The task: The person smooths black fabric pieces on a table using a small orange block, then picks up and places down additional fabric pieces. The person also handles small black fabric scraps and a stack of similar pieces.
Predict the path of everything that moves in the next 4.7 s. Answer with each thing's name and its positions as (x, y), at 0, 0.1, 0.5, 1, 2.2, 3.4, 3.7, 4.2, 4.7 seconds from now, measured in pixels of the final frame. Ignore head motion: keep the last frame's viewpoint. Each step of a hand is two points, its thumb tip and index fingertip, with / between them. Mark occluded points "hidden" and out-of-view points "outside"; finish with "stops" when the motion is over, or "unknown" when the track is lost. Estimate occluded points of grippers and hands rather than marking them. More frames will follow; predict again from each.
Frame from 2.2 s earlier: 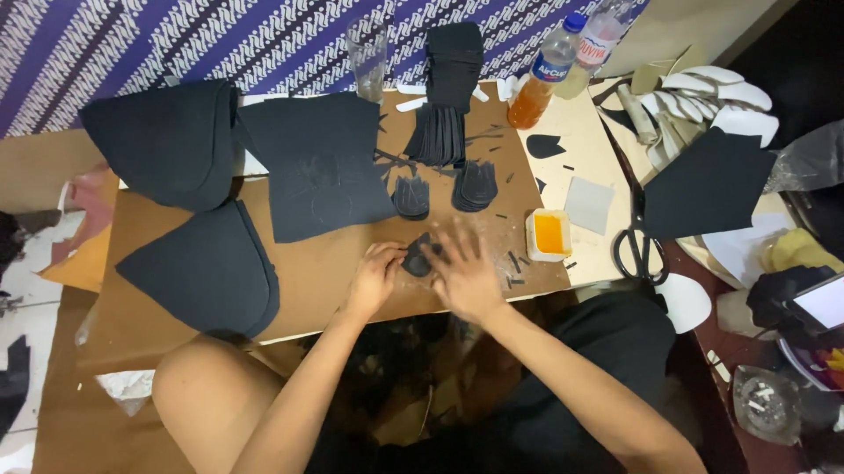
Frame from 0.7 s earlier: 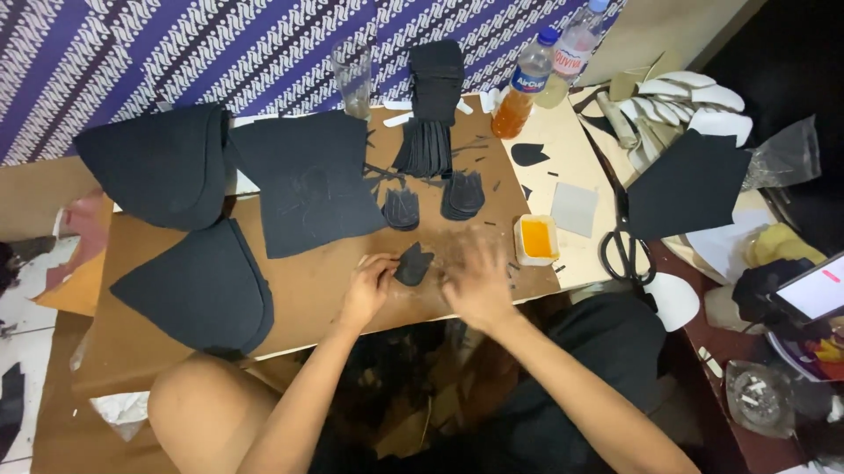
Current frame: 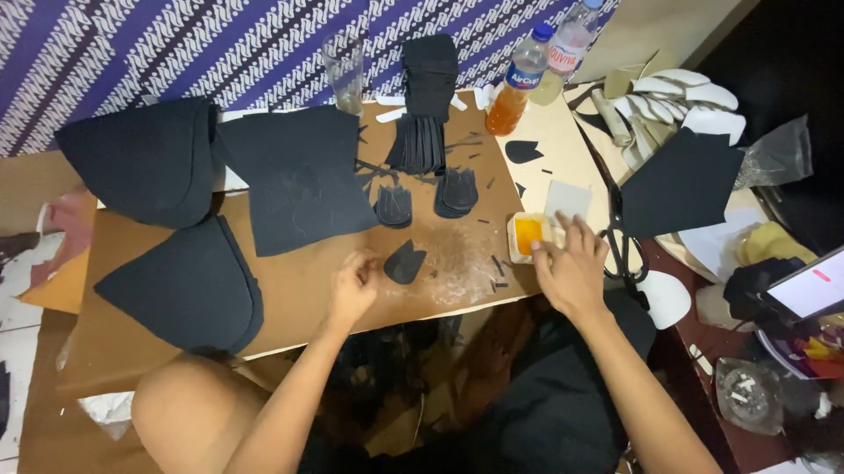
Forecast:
right hand: (532, 246)/(538, 254) (539, 250)/(543, 259) (419, 272)/(407, 258) (409, 271)/(396, 248) (422, 291)/(406, 273) (424, 282)/(426, 260) (414, 311)/(412, 289) (416, 308)/(414, 292) (420, 270)/(424, 254)

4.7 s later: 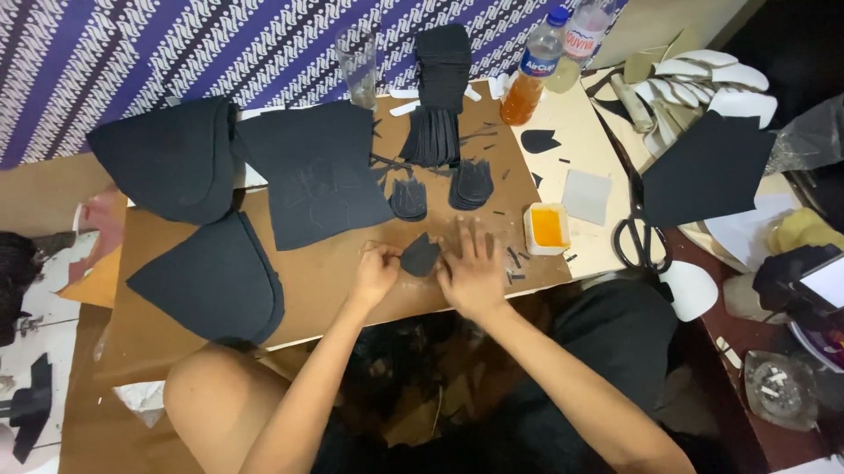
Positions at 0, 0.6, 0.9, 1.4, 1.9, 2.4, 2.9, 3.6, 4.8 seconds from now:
small black tulip-shaped fabric piece: (419, 257) (421, 256) (440, 241) (466, 254) (562, 172) (549, 168) stops
small square tub of orange glue: (546, 228) (546, 228) (546, 228) (546, 228) (546, 228) (546, 228) (546, 228) (546, 228) (519, 220)
left hand: (395, 259)/(401, 253) (404, 256)/(405, 252) (425, 241)/(425, 238) (439, 256)/(440, 252) (419, 258)/(415, 264) (402, 251)/(412, 264) (403, 253)/(413, 264) (403, 254)/(413, 263) (412, 252)/(419, 260)
right hand: (435, 262)/(440, 246) (472, 286)/(486, 259) (481, 270)/(495, 250) (507, 236)/(488, 233) (589, 144)/(605, 163) (561, 136)/(595, 133) (481, 182)/(507, 158) (488, 185)/(499, 160) (496, 235)/(553, 179)

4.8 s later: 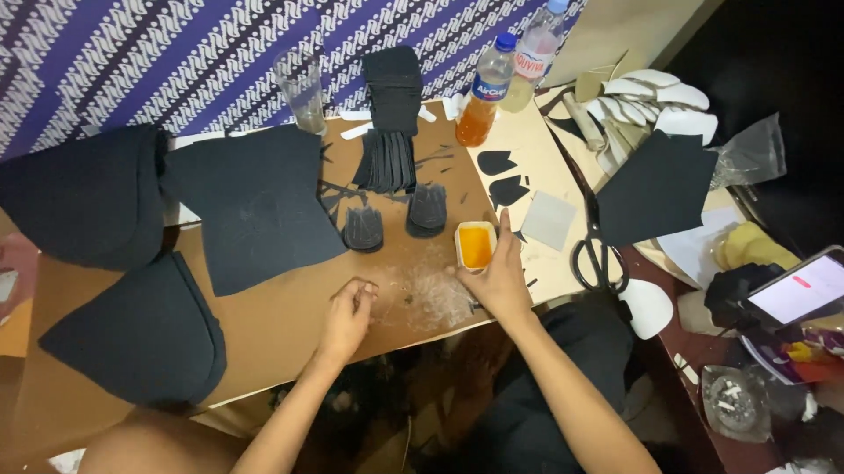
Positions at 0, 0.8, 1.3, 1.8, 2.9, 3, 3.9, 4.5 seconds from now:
small black tulip-shaped fabric piece: (508, 191) (507, 180) (476, 182) (527, 161) (506, 189) stops
small stack of black tulip-shaped pieces: (363, 228) (363, 228) (363, 228) (363, 228) (357, 228) (355, 227) (383, 233) (381, 230)
left hand: (366, 285)/(375, 293) (366, 287)/(372, 292) (366, 288)/(372, 294) (366, 287)/(373, 293) (356, 287)/(365, 291) (356, 286)/(364, 290) (385, 236)/(379, 235) (376, 242)/(366, 238)
right hand: (452, 268)/(506, 207) (498, 207)/(493, 188) (514, 195)/(533, 157) (540, 175)/(548, 149) (356, 249)/(344, 205) (359, 255)/(338, 215) (389, 273)/(431, 225) (464, 265)/(479, 246)

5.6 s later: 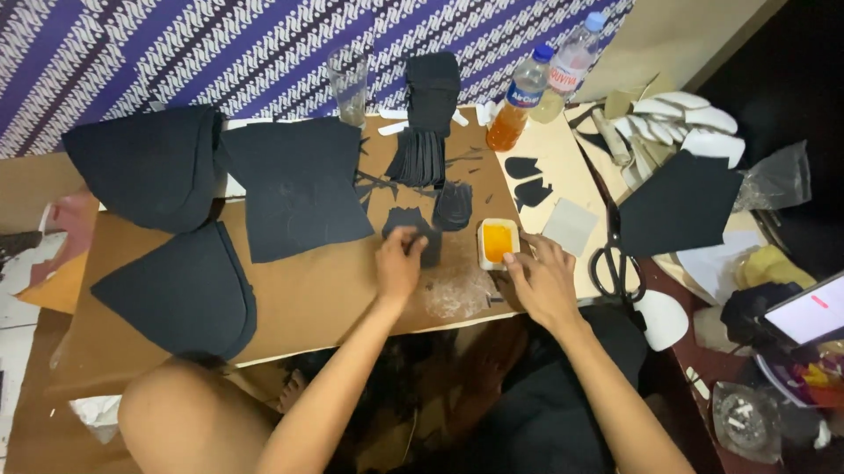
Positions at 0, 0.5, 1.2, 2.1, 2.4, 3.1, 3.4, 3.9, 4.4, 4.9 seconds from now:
small black tulip-shaped fabric piece: (426, 246) (429, 279) stops
left hand: (426, 240)/(416, 234) (423, 278)/(419, 271) (411, 307)/(417, 287) stops
right hand: (507, 257)/(511, 267) (509, 264)/(519, 274) (431, 294)/(429, 274) (437, 294)/(434, 277) (433, 288)/(429, 270) (445, 306)/(449, 289) (453, 293)/(445, 278) (462, 295)/(456, 286) (453, 293)/(448, 277) (455, 295)/(443, 285)

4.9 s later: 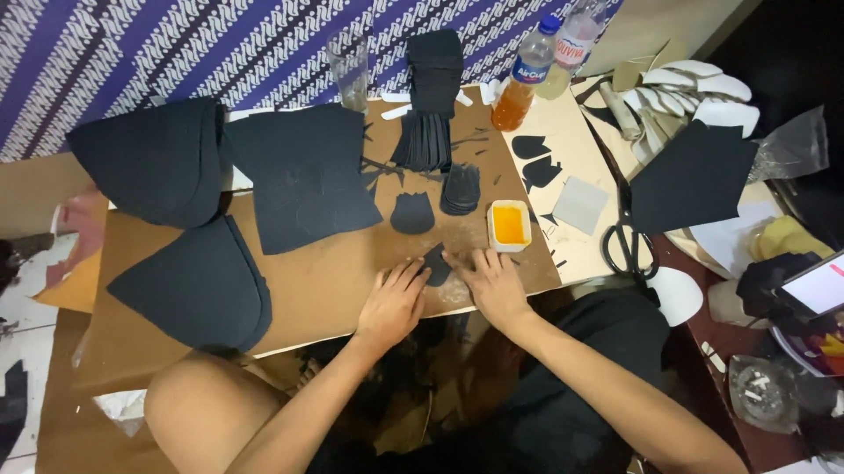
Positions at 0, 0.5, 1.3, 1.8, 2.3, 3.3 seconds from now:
left hand: (421, 292)/(428, 272) (416, 286)/(422, 275) (410, 283)/(414, 279) (403, 282)/(407, 283) stops
right hand: (467, 277)/(455, 267) (460, 297)/(447, 269) (453, 276)/(435, 249) (442, 289)/(442, 270) (434, 281)/(429, 276) (503, 229)/(504, 237)

